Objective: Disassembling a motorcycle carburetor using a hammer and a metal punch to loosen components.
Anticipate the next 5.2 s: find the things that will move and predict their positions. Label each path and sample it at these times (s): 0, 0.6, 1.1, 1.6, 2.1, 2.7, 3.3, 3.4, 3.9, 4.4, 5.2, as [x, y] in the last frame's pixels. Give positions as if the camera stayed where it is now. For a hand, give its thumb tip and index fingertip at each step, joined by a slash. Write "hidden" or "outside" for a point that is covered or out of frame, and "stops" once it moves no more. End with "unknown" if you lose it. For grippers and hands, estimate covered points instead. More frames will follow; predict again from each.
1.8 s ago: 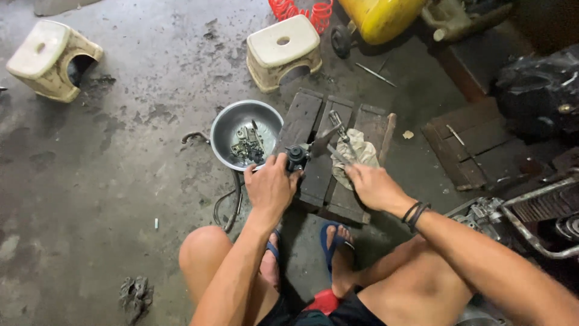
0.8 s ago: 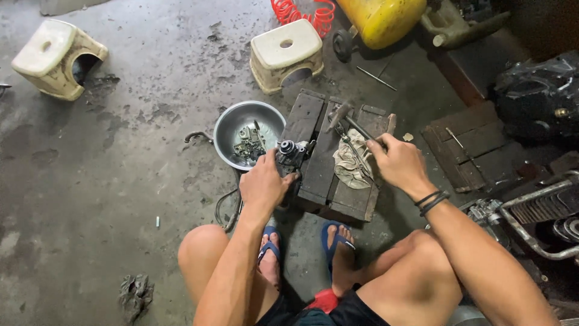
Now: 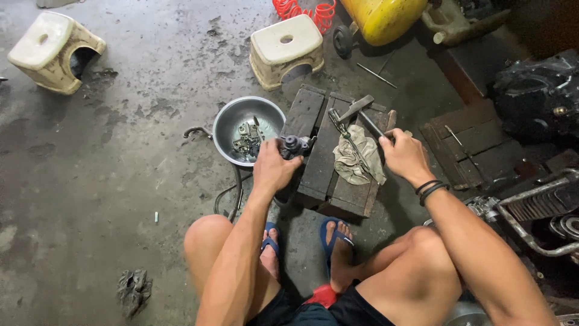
carburetor part with black hose: [292, 148] [300, 154] [302, 141] [298, 137] [299, 141] [314, 139] [314, 138] [314, 137] [308, 139] stops
left hand: [301, 160]/[282, 148] [313, 162]/[298, 143] [314, 144]/[296, 135] [311, 136]/[289, 134] [300, 152]/[290, 142] [315, 148]/[309, 136] [317, 147]/[298, 136] [318, 146]/[297, 136] [307, 171]/[297, 152] [302, 174]/[300, 153] [299, 171]/[304, 160]
right hand: [383, 138]/[386, 137] [383, 141]/[386, 139] [383, 142]/[385, 141] [381, 141]/[381, 139] [376, 137]/[376, 134] [378, 138]/[377, 134] [391, 142]/[394, 138] [389, 143]/[391, 138] [384, 142]/[387, 138] [383, 145]/[387, 139] [370, 147]/[374, 144]

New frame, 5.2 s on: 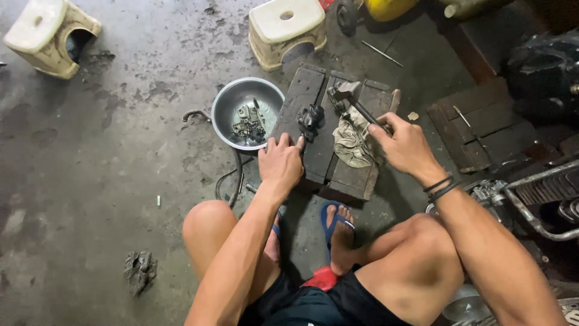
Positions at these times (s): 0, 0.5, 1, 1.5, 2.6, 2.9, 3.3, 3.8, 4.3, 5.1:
metal hammer: [363, 111] [363, 121] [326, 156] [326, 139] [300, 141] [299, 164] [298, 170] [303, 171] [323, 148] [392, 101]
left hand: [298, 154]/[304, 142] [300, 164]/[300, 157] [294, 174]/[298, 160] [298, 173]/[285, 156] [292, 190]/[293, 174] [291, 192]/[290, 180] [291, 191]/[291, 179] [286, 193]/[291, 178] [288, 183]/[284, 173] [309, 146]/[300, 128]
right hand: [371, 128]/[375, 125] [375, 129]/[378, 124] [349, 156]/[349, 150] [347, 145]/[350, 143] [339, 147]/[339, 144] [341, 166]/[343, 164] [340, 166]/[349, 164] [342, 158]/[346, 156] [355, 144]/[357, 136] [404, 125]/[409, 120]

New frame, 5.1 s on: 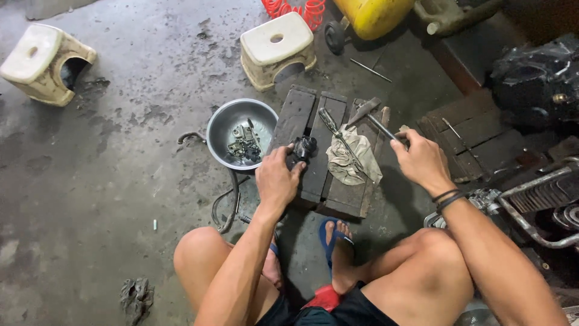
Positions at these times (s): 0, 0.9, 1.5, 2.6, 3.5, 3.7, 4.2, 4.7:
metal hammer: [380, 127] [364, 122] stops
green-handled screwdriver: [340, 138] [340, 138] [332, 131] [279, 141] [265, 138] stops
left hand: [304, 165]/[294, 149] [302, 166]/[293, 143] [304, 165]/[282, 140] [277, 143]/[274, 138] [261, 137]/[250, 130] [265, 138]/[251, 134] stops
right hand: [395, 141]/[400, 136] [351, 135]/[354, 126] [338, 138]/[344, 126] [306, 140]/[305, 127] [305, 148]/[304, 139] stops

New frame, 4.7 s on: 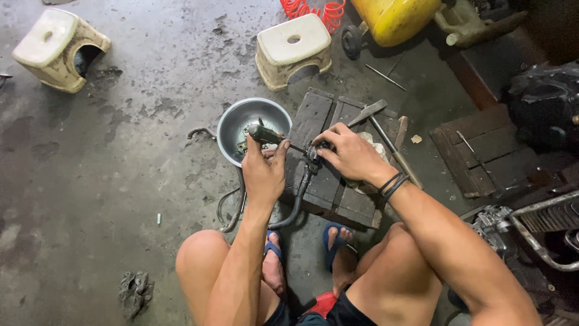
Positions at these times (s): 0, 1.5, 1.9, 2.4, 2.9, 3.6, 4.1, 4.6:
green-handled screwdriver: [282, 141] [301, 143] [301, 142] [294, 135] [292, 148] [306, 136] [284, 122] [292, 120]
left hand: [286, 143]/[271, 136] [285, 131]/[288, 145] [288, 132]/[291, 147] [279, 129]/[278, 134] [279, 143]/[261, 134] [310, 133]/[287, 119] [284, 118]/[266, 105] [299, 117]/[282, 102]
right hand: [320, 154]/[317, 143] [329, 152]/[334, 145] [331, 150]/[334, 143] [347, 140]/[344, 137] [349, 142]/[346, 148] [350, 142]/[349, 135] [321, 165]/[321, 144] [323, 152]/[320, 141]

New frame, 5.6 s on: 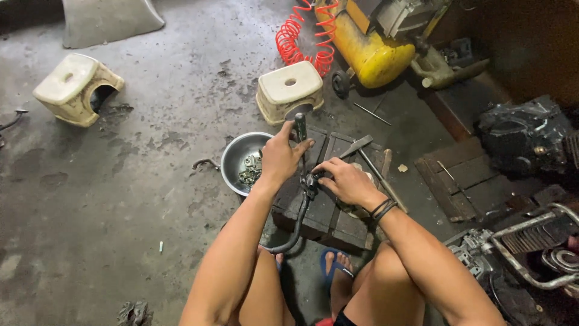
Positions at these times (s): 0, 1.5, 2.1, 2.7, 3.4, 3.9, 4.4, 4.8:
metal hammer: [373, 168] [371, 159] [350, 157] [358, 159] [373, 151] [398, 155] [385, 157] [380, 160]
green-handled screwdriver: [302, 145] [305, 148] [307, 146] [311, 146] [275, 131] [290, 154] [292, 154] [297, 151]
left hand: [311, 141]/[297, 127] [310, 160]/[301, 149] [318, 153]/[308, 134] [320, 152]/[310, 136] [294, 128]/[287, 131] [264, 134]/[294, 147] [268, 137]/[296, 150] [278, 133]/[303, 147]
right hand: [319, 182]/[315, 171] [386, 173]/[393, 168] [358, 177]/[358, 172] [366, 178]/[363, 174] [380, 178]/[377, 166] [393, 178]/[386, 171] [383, 182]/[378, 176] [381, 184]/[375, 177]

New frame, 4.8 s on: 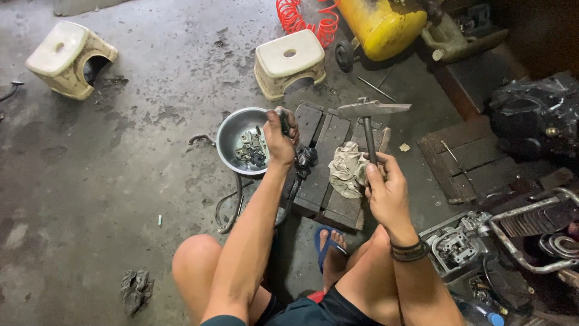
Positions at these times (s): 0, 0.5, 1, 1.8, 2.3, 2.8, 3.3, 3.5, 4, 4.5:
metal hammer: [370, 140] [402, 129] [403, 129] [399, 129] [397, 132] [388, 131] [381, 133] [376, 135] [367, 139] [371, 139]
green-handled screwdriver: [287, 129] [343, 155] [341, 153] [329, 149] [272, 137] [267, 139] stops
left hand: [265, 109]/[294, 125] [360, 158]/[352, 152] [362, 149]/[350, 149] [351, 137]/[339, 145] [274, 112]/[274, 130] [267, 112]/[267, 129] [268, 119]/[268, 136] [276, 117]/[273, 136] [273, 117]/[269, 132] [269, 119]/[265, 136]
right hand: [373, 165]/[368, 158] [395, 157]/[389, 148] [397, 155]/[391, 147] [394, 157]/[387, 148] [393, 159]/[386, 151] [385, 157]/[381, 150] [381, 159]/[375, 152] [377, 162]/[372, 154] [370, 165]/[364, 158] [374, 165]/[367, 157]

